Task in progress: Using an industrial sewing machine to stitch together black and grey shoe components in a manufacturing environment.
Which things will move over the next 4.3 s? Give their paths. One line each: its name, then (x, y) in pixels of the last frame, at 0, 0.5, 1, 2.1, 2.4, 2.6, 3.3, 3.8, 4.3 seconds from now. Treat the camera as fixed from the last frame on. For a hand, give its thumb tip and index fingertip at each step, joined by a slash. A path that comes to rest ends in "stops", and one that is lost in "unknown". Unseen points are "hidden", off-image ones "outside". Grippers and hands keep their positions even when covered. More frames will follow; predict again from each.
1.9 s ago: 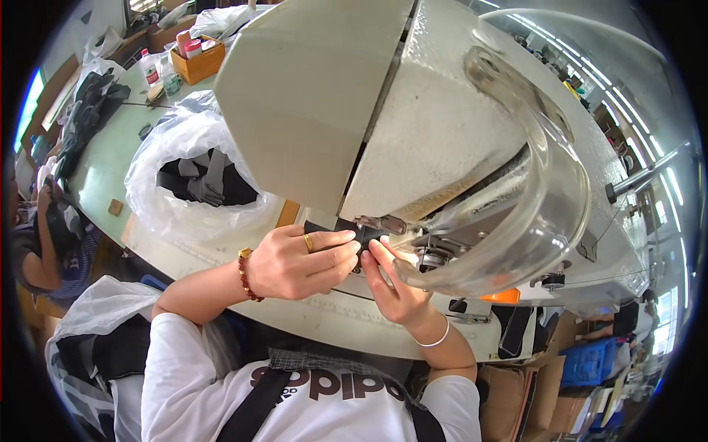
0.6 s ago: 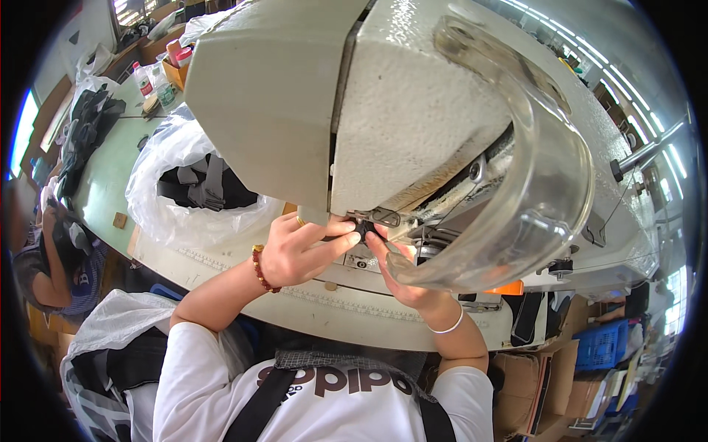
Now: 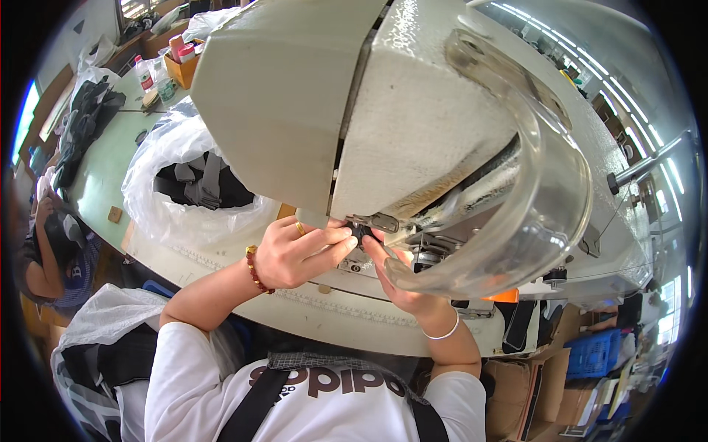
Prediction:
black and grey shoe upper with ribbed panel: (360, 232) (361, 232) (363, 238) (360, 236) (361, 238) (361, 238) (425, 316) (422, 391) (425, 366)
left hand: (331, 253)/(348, 245) (329, 248)/(348, 237) (321, 243)/(346, 234) (327, 233)/(340, 228) (328, 235)/(341, 230) (331, 236)/(345, 228) (346, 278)/(363, 262) (405, 306)/(407, 288) (410, 299)/(411, 289)
right hand: (382, 259)/(371, 239) (397, 249)/(381, 235) (378, 260)/(371, 231) (373, 254)/(373, 240) (377, 254)/(370, 241) (380, 250)/(373, 240) (395, 312)/(388, 293) (465, 344)/(470, 318) (456, 330)/(459, 308)

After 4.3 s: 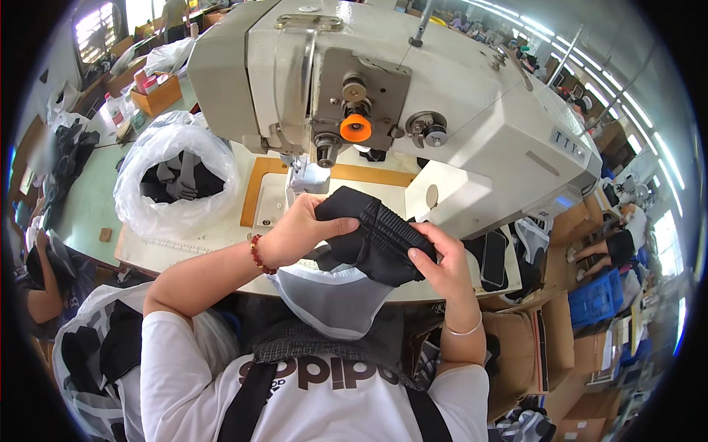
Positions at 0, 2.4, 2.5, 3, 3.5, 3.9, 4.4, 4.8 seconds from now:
black and grey shoe upper with ribbed panel: (360, 249) (462, 350) (462, 350) hidden hidden hidden hidden hidden
black and grey shoe upper: hidden hidden hidden (154, 418) (154, 418) (175, 441) (124, 438) (274, 282)
right hand: (409, 252)/(406, 231) (450, 349)/(451, 344) (433, 345)/(435, 336) (323, 333)/(310, 323) (314, 329)/(301, 324) (302, 330)/(289, 328) (305, 339)/(283, 329) (311, 303)/(292, 253)

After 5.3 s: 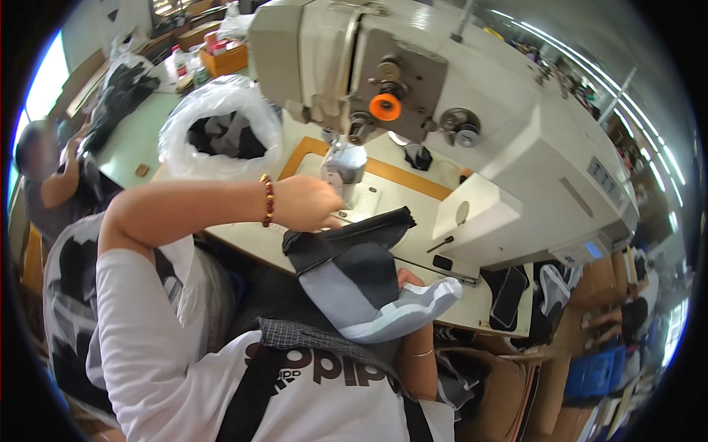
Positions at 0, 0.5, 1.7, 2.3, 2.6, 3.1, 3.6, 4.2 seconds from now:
black and grey shoe upper: (360, 282) (366, 290) (397, 304) (353, 234) (345, 230) (338, 227) stops
left hand: (331, 231)/(332, 212) (355, 242)/(379, 223) (413, 228)/(422, 223) (341, 196)/(339, 201) (332, 183)/(331, 194) (238, 154)/(240, 144) (238, 131)/(235, 129) (204, 111)/(205, 110)
right hand: (397, 292)/(399, 293) (426, 230)/(402, 262) (423, 237)/(409, 221) (369, 186)/(377, 172) (363, 172)/(361, 170) (361, 173)/(356, 165) (348, 176)/(352, 175) (348, 171)/(347, 165)

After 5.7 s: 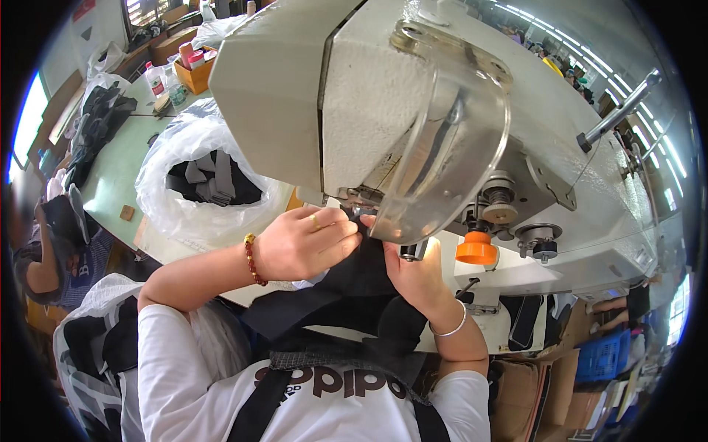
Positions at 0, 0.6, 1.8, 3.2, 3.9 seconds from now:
dark grey fabric strip: (304, 301) (321, 284) (317, 291) stops
left hand: (334, 245)/(351, 235) (337, 243)/(336, 243) (336, 243)/(347, 234) stops
right hand: (390, 238)/(372, 225) (387, 250)/(373, 237) (412, 249)/(380, 231) (379, 251)/(373, 227) (364, 276)/(376, 231)

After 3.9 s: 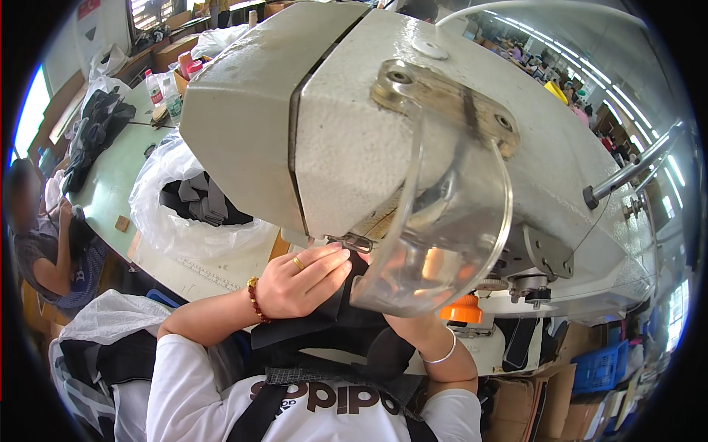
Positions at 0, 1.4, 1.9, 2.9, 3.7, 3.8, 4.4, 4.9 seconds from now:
dark grey fabric strip: (310, 318) (306, 318) (306, 322) (303, 314) (303, 301) (306, 300) (313, 291) (312, 292)
left hand: (330, 274)/(340, 265) (339, 272)/(345, 260) (335, 277)/(337, 269) (335, 271)/(341, 262) (311, 263)/(342, 256) (312, 263)/(342, 257) (318, 262)/(339, 254) (325, 265)/(338, 253)
right hand: (356, 303)/(369, 258) (388, 266)/(371, 248) (388, 273)/(368, 250) (384, 264)/(373, 251) unknown

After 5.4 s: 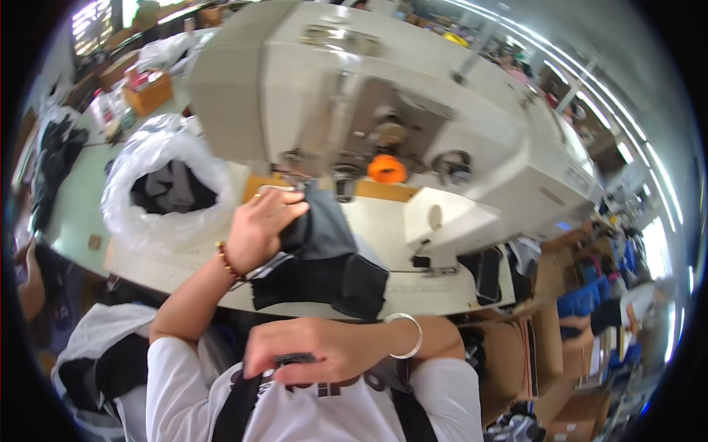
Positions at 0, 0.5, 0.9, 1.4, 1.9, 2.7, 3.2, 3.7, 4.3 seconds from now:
black and grey shoe upper: (321, 260) (328, 256) (328, 261) (333, 259) (330, 262) (335, 266) stops
dark grey fabric strip: (284, 252) (292, 249) (293, 249) (285, 277) (293, 258) (291, 259) (256, 261) (273, 280) (280, 277)
left hand: (277, 225)/(301, 207) (280, 229)/(288, 227) (295, 252)/(299, 252) (297, 263)/(300, 257) (301, 262)/(295, 259) (284, 266)/(310, 261) (271, 260)/(285, 240) (277, 279)/(297, 265) (281, 281)/(300, 266)
right hand: (276, 383)/(265, 380) (317, 318)/(314, 291) (333, 344)/(321, 318) (298, 327)/(292, 291) (347, 238)/(342, 239) (337, 264)/(318, 252) (336, 263)/(319, 255) (342, 277)/(318, 263) (341, 273)/(322, 262)

